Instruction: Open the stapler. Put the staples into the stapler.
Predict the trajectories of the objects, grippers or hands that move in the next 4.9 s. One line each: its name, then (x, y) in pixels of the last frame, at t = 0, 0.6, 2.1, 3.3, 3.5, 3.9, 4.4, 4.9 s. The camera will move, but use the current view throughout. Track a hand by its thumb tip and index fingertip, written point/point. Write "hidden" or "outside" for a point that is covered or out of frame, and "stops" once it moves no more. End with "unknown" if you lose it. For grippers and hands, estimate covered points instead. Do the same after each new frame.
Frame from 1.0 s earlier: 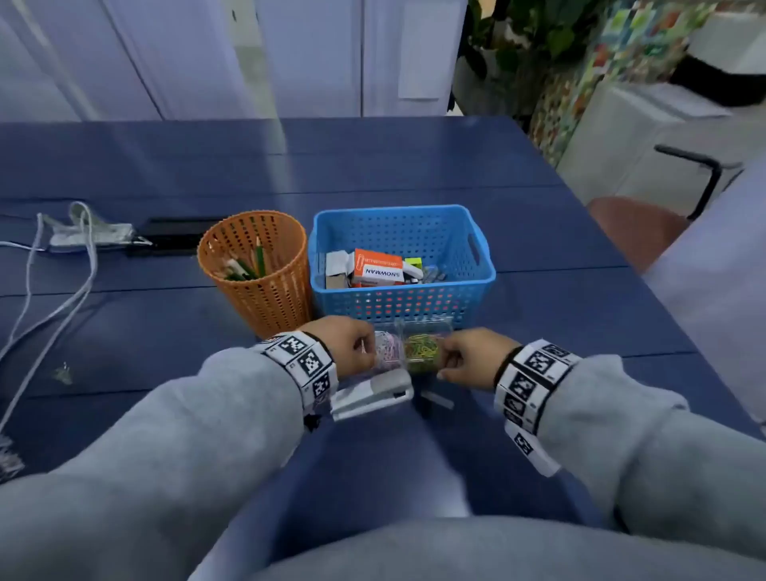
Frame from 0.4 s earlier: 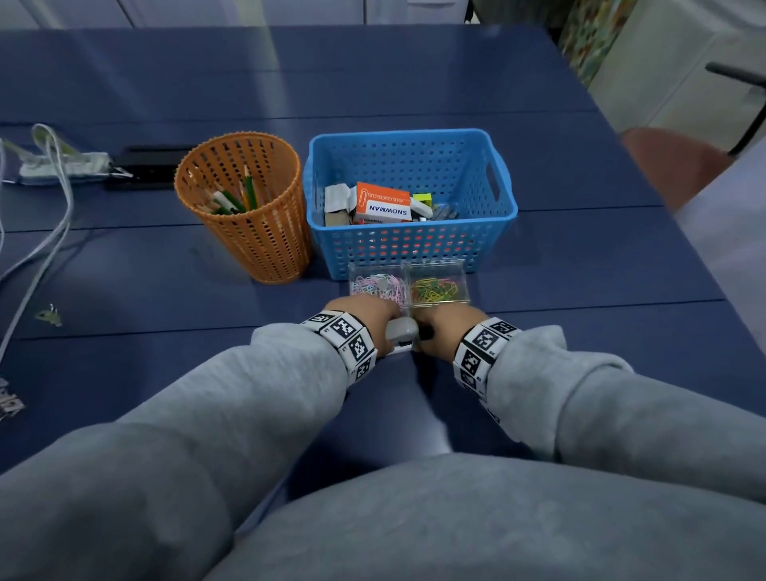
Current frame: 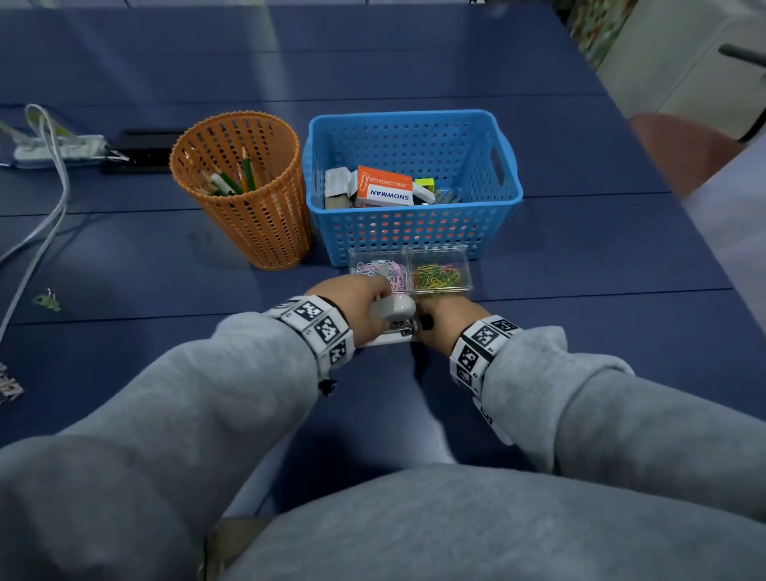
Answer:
white stapler: (393, 321) (348, 335) (370, 338) (358, 342) (358, 341) (365, 341) stops
strip of metal staples: hidden hidden (404, 323) hidden hidden (394, 311) (389, 316) (384, 322)
left hand: (387, 324)/(391, 303) (277, 346)/(263, 329) (344, 344)/(358, 321) stops
right hand: (413, 336)/(413, 325) (410, 341)/(412, 331) (412, 320)/(416, 316) (395, 330)/(384, 331) (401, 336)/(384, 326) (416, 334)/(395, 328) (420, 336)/(407, 329) (417, 333)/(404, 309)

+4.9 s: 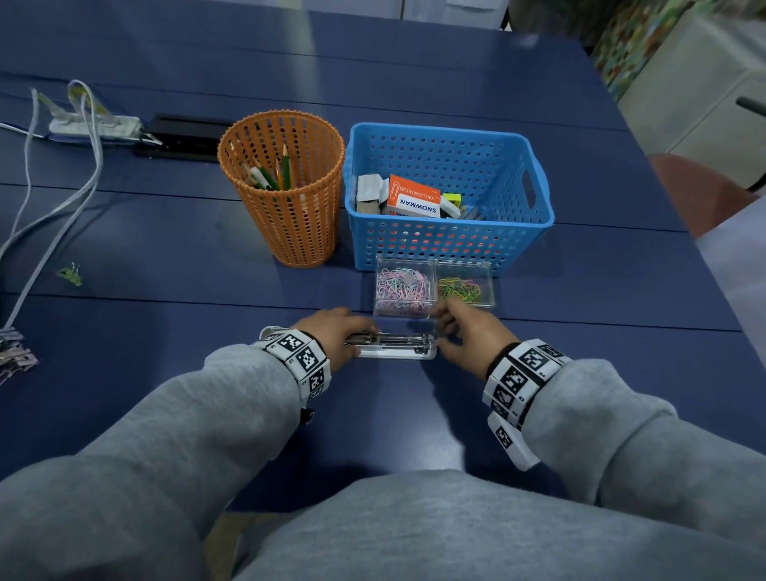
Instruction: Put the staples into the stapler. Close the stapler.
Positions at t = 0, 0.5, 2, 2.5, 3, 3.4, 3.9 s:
white stapler: (387, 346) (381, 346) (380, 346) (374, 342) (388, 337) (410, 345) (409, 344)
left hand: (359, 350)/(378, 330) (360, 352)/(379, 329) (360, 353)/(376, 326) (313, 340)/(313, 319) (387, 336)/(387, 305) (396, 355)/(408, 331) (385, 348)/(398, 334)
right hand: (439, 344)/(428, 319) (406, 341)/(399, 325) (409, 348)/(408, 330) (419, 349)/(419, 339) (420, 350)/(427, 339) (415, 364)/(427, 332) (423, 332)/(430, 350)

